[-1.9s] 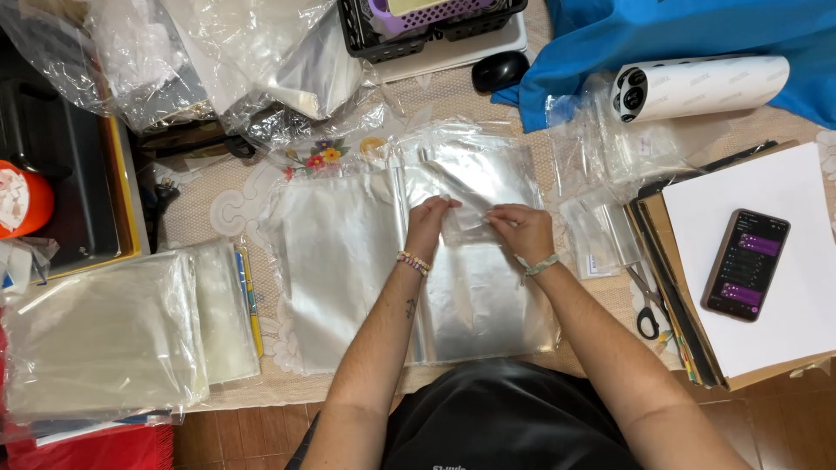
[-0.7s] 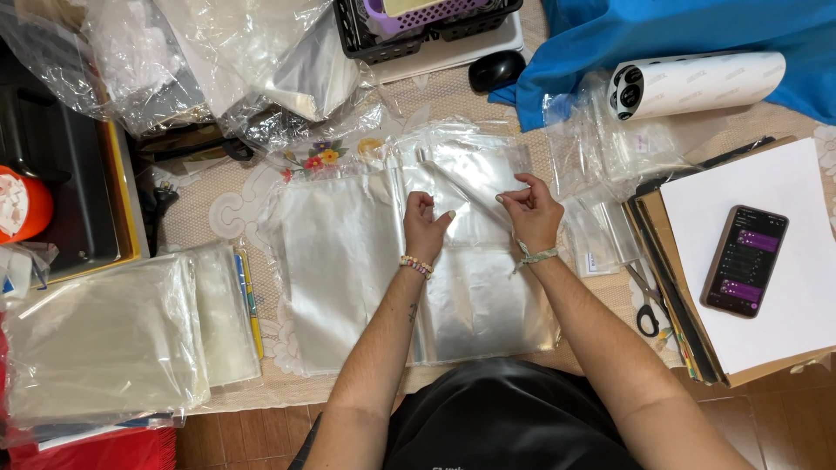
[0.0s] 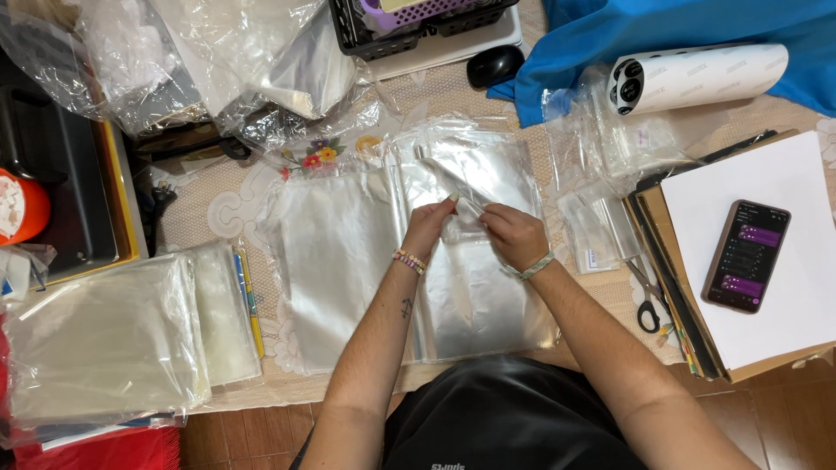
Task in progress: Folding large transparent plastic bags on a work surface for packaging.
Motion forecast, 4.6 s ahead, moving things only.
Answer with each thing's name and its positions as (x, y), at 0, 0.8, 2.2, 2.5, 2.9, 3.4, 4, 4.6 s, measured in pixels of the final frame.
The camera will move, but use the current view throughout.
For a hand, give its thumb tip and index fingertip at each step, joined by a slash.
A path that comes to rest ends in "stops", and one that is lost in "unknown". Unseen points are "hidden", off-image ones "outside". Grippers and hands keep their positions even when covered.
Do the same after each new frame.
left hand: (462, 197)/(463, 208) (465, 205)/(457, 209) (455, 197)/(459, 205) (459, 212)/(454, 213) (461, 212)/(451, 212) (449, 192)/(455, 207) (455, 211)/(441, 208) (455, 207)/(454, 210)
right hand: (486, 220)/(482, 220) (491, 211)/(487, 207) (483, 215)/(487, 212) (498, 193)/(501, 191) (499, 196)/(502, 193) (482, 214)/(489, 208) (490, 205)/(491, 202) (474, 227)/(479, 219)

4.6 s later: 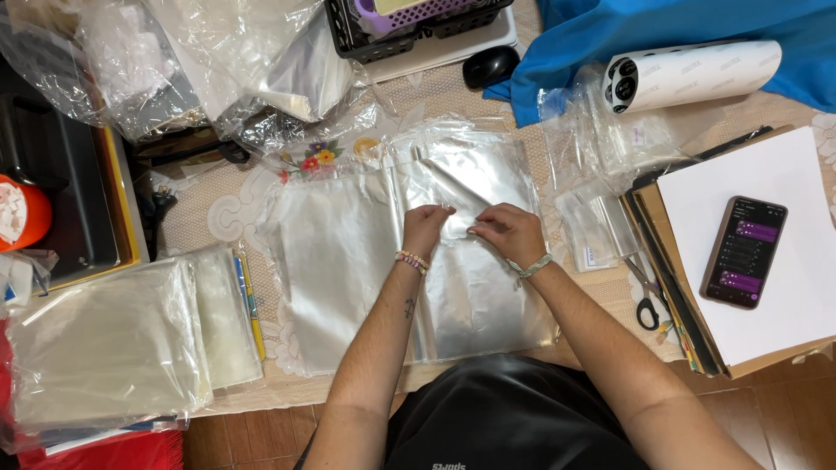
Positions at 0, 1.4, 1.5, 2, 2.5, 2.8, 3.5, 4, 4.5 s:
right hand: (472, 226)/(476, 219) (496, 202)/(504, 163) (497, 203)/(496, 169) (511, 173)/(535, 145) (517, 165)/(516, 159) (509, 178)/(508, 177) (498, 192)/(511, 153) (488, 214)/(509, 182) (480, 206)/(486, 189)

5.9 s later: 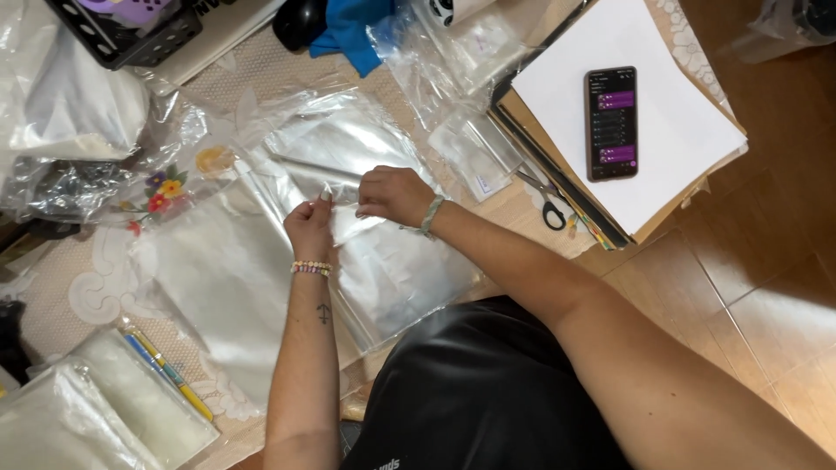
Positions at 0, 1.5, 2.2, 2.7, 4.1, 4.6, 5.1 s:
left hand: (327, 198)/(326, 211) (332, 197)/(326, 203) (327, 198)/(324, 191) (298, 192)/(325, 192) (330, 208)/(324, 187) stops
right hand: (354, 211)/(365, 205) (358, 191)/(350, 168) (362, 209)/(359, 155) (370, 203)/(356, 157) (367, 158)/(379, 109) (365, 123)/(359, 106) (362, 124)/(351, 115)

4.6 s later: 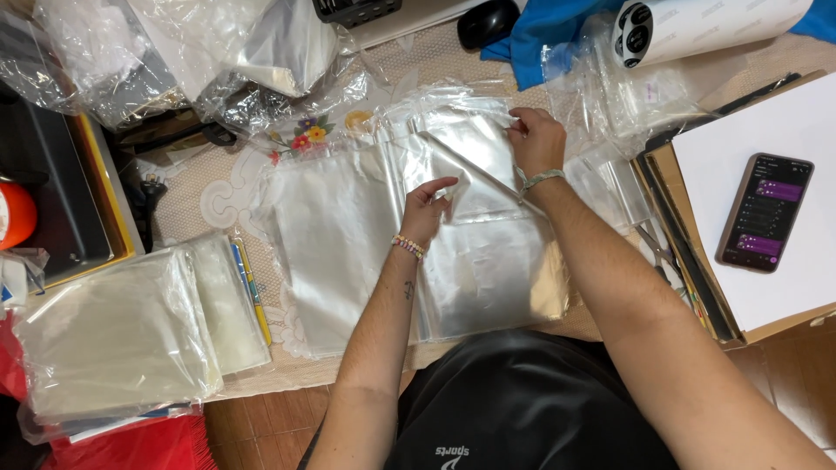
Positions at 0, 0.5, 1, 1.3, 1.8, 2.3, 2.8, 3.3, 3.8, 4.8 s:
left hand: (450, 197)/(452, 177) (451, 200)/(453, 179) (440, 179)/(456, 181) (457, 191)/(454, 194) (447, 192)/(431, 188) (430, 171)/(451, 179) (448, 195)/(423, 181) (454, 197)/(450, 180) (456, 195)/(454, 183) (448, 182)/(446, 187)
right hand: (508, 132)/(510, 114) (514, 131)/(507, 120) (472, 199)/(475, 199) (466, 190)/(471, 181) (488, 174)/(517, 128) (485, 204)/(474, 197) (504, 168)/(502, 135) (502, 164)/(500, 131) (486, 184)/(488, 178) (518, 146)/(517, 142)

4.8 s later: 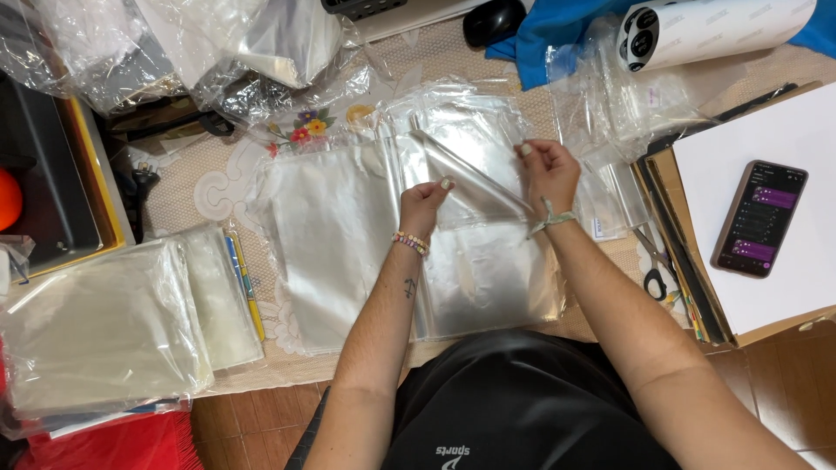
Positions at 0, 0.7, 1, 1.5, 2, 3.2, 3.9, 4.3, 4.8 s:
right hand: (523, 145)/(522, 141) (496, 162)/(503, 128) (498, 158)/(515, 119) (520, 131)/(519, 125) (501, 150)/(510, 152) (469, 206)/(472, 189) (503, 152)/(508, 129) (503, 137)/(500, 133) (507, 130)/(511, 127)

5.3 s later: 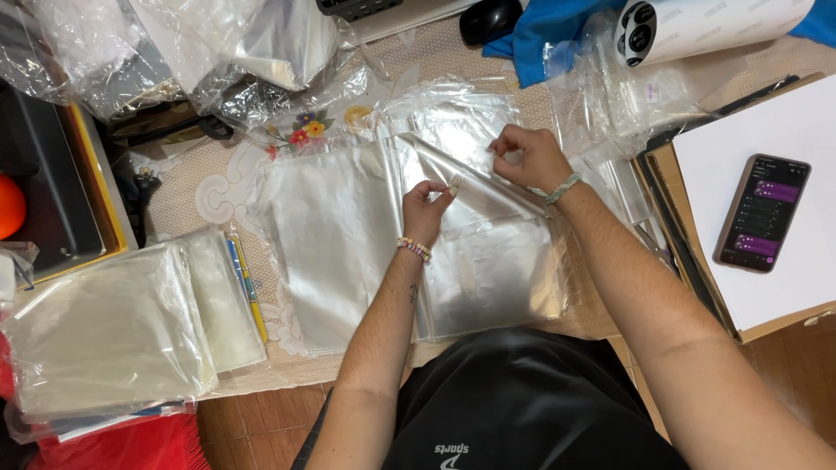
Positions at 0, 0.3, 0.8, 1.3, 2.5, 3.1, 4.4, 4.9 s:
left hand: (455, 191)/(446, 188) (454, 192)/(445, 188) (437, 183)/(443, 189) (447, 189)/(442, 193) stops
right hand: (493, 159)/(499, 154) (482, 185)/(479, 162) (466, 218)/(460, 216) (491, 168)/(500, 129) (480, 158)/(483, 145) (457, 224)/(451, 218) (482, 120)/(489, 118) (495, 149)/(508, 141)

